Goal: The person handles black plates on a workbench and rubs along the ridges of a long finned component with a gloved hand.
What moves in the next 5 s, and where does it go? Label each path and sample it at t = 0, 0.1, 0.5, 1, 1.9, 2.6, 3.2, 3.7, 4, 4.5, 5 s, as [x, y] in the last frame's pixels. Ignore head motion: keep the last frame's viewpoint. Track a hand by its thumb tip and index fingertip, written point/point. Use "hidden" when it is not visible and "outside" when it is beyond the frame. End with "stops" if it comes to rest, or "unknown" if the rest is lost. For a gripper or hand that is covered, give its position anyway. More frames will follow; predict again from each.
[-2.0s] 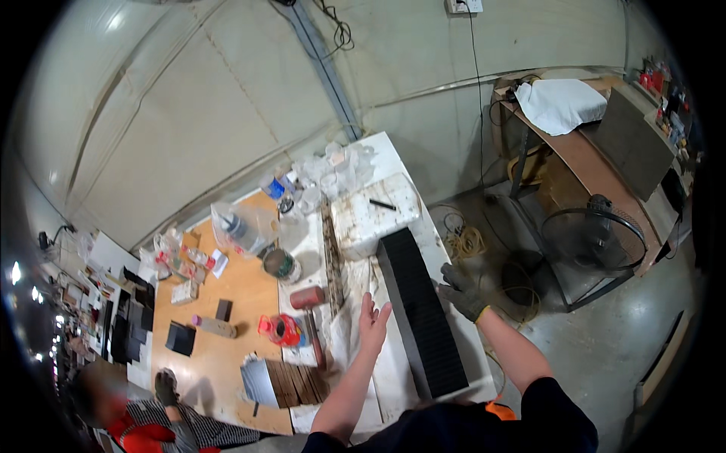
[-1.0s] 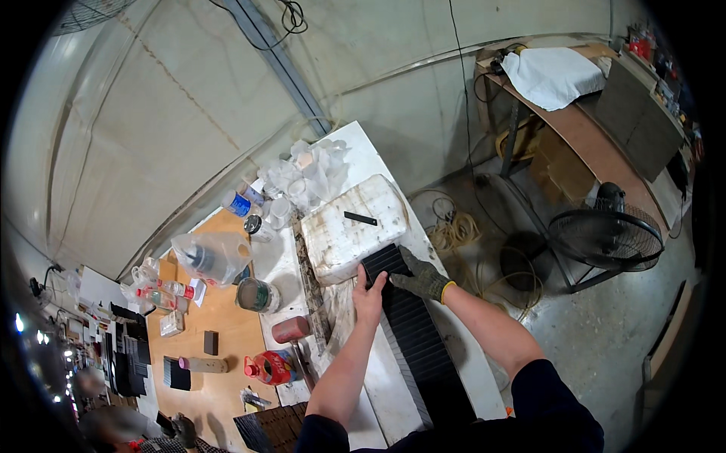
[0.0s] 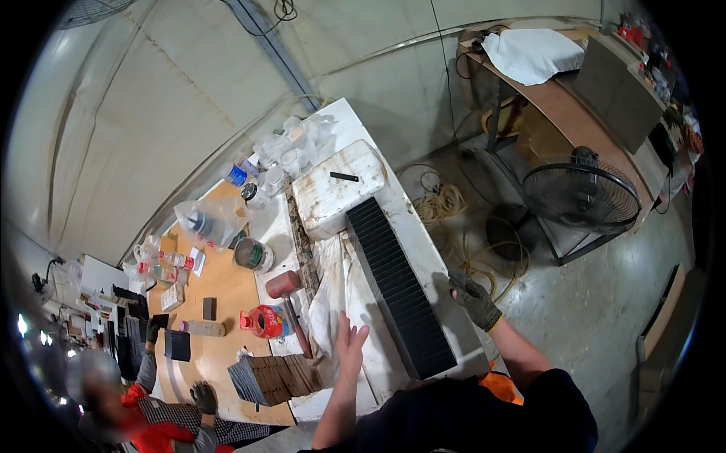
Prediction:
left hand: [365, 329]/[342, 314] [367, 320]/[343, 304] [375, 258]/[352, 248] [372, 256]/[357, 245] [406, 375]/[372, 344] [428, 369]/[392, 337] [427, 366]/[393, 334] [340, 406]/[323, 399] [271, 407]/[262, 403] [284, 357]/[285, 363] [287, 357]/[286, 363]
right hand: [452, 295]/[452, 275] [447, 291]/[448, 271] [392, 253]/[405, 224] [380, 254]/[392, 216] [463, 356]/[460, 313] [438, 366]/[446, 322] unknown

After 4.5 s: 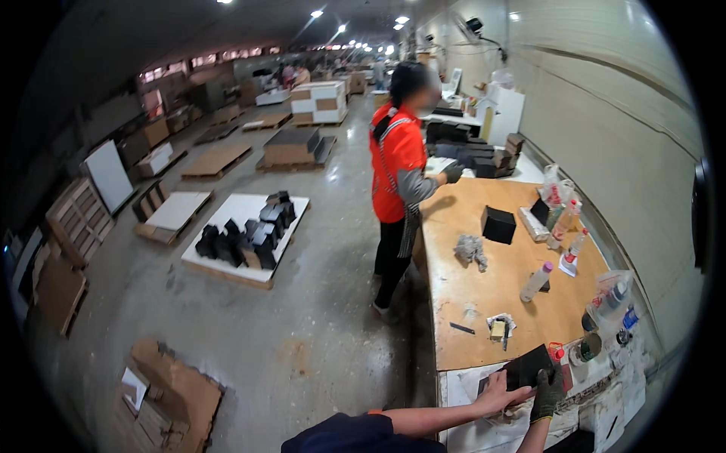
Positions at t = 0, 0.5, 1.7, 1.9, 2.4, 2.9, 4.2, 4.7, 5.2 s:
small bunch of black plates: [526, 368] [522, 371] outside outside outside outside stops
left hand: [526, 387]/[501, 371] [525, 390]/[500, 372] outside/[498, 439] outside outside outside unknown
right hand: [543, 372]/[559, 362] [536, 374]/[548, 364] outside outside outside outside outside outside outside

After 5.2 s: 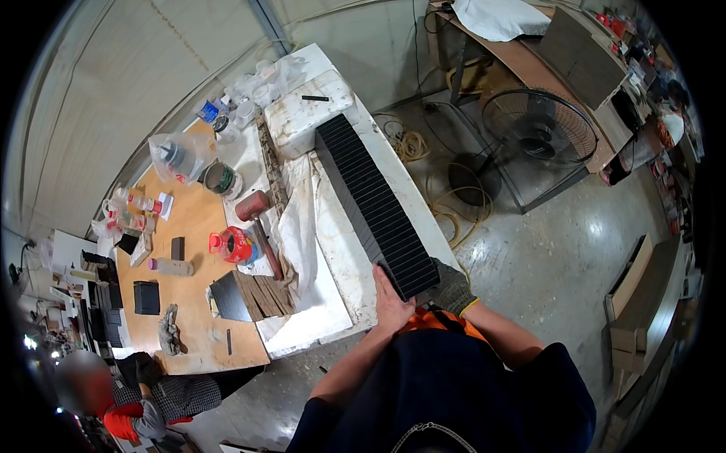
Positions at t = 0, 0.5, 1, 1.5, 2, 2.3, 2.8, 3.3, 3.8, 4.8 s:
left hand: [412, 298]/[377, 268] [409, 303]/[377, 278] [402, 302]/[391, 283] [410, 301]/[379, 276] [413, 297]/[372, 263] [412, 299]/[370, 263] [411, 298]/[373, 263] [410, 296]/[372, 262] [336, 306]/[316, 290] [243, 297]/[228, 296]
right hand: [420, 295]/[431, 260] [425, 283]/[427, 257] [426, 281]/[426, 256] [423, 281]/[424, 255] [421, 282]/[424, 253] [420, 283]/[424, 248] [421, 286]/[425, 246] [420, 284]/[424, 246] [440, 285]/[440, 249] [417, 291]/[412, 275]

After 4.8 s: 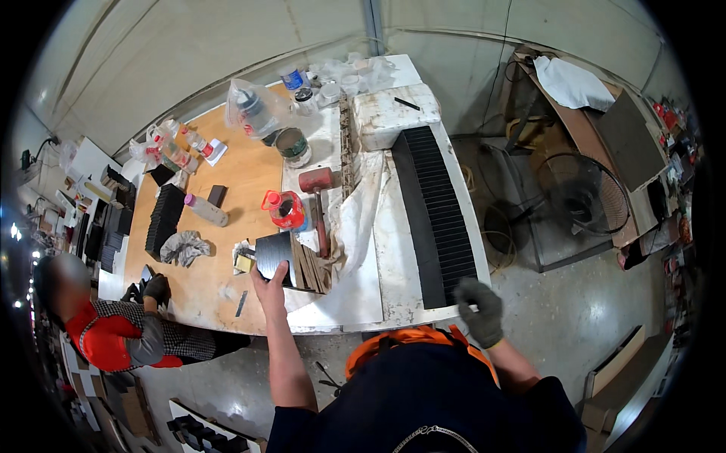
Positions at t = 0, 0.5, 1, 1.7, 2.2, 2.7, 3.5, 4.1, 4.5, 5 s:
thin black scraper blade: [407, 104] [407, 104] [407, 104] [407, 104] [407, 104] [407, 104] [407, 104] [388, 112] [407, 113] [437, 189]
left hand: [282, 264]/[263, 258] [291, 263]/[273, 260] [283, 267]/[273, 266] [269, 286]/[244, 289] [397, 335]/[385, 327] [460, 321]/[448, 312] [434, 329]/[435, 322] [461, 322]/[444, 315] [466, 308]/[449, 304] [472, 285]/[446, 295]
right hand: [459, 303]/[460, 286] [314, 280]/[324, 252] [290, 275]/[304, 249] [506, 269]/[511, 260] [475, 267]/[479, 258] [474, 259]/[476, 261] [471, 241]/[475, 221] [401, 115]/[401, 114] [418, 120]/[417, 122] [453, 190]/[447, 186]

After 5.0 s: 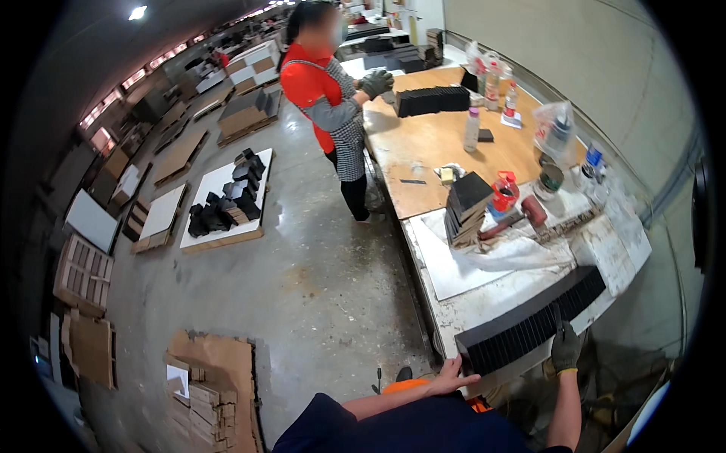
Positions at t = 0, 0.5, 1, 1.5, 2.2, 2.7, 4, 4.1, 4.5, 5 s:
thin black scraper blade: [558, 316] [576, 300] [592, 285] [598, 266] [597, 268] [574, 275] [592, 270] [589, 268] [594, 267] [594, 265]
left hand: [477, 377]/[460, 361] [456, 366]/[450, 368] [450, 376]/[450, 371] [451, 390]/[452, 378] [447, 393]/[448, 374] [453, 388]/[451, 372] stops
right hand: [560, 331]/[562, 325] [562, 314]/[564, 312] [593, 292]/[592, 287] [603, 277]/[602, 270] [601, 286]/[600, 274] [563, 296]/[564, 296] [594, 279]/[595, 274] [592, 283]/[591, 275] [600, 278]/[599, 271] [599, 283]/[597, 273]

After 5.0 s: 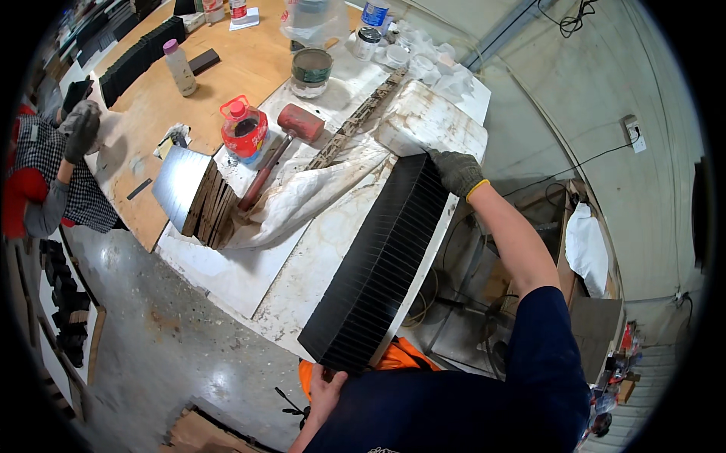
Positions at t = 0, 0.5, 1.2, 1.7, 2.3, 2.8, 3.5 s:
left hand: [346, 373]/[333, 357] [342, 372]/[330, 357] [342, 370]/[332, 355] [346, 364]/[334, 351] [344, 359]/[328, 341] [346, 356]/[324, 338] [339, 361]/[332, 351]
right hand: [445, 169]/[436, 156] [416, 205]/[409, 191] [390, 261]/[383, 248] [362, 347]/[345, 323] [349, 369]/[336, 354] [351, 342]/[348, 327] [395, 239]/[396, 230]

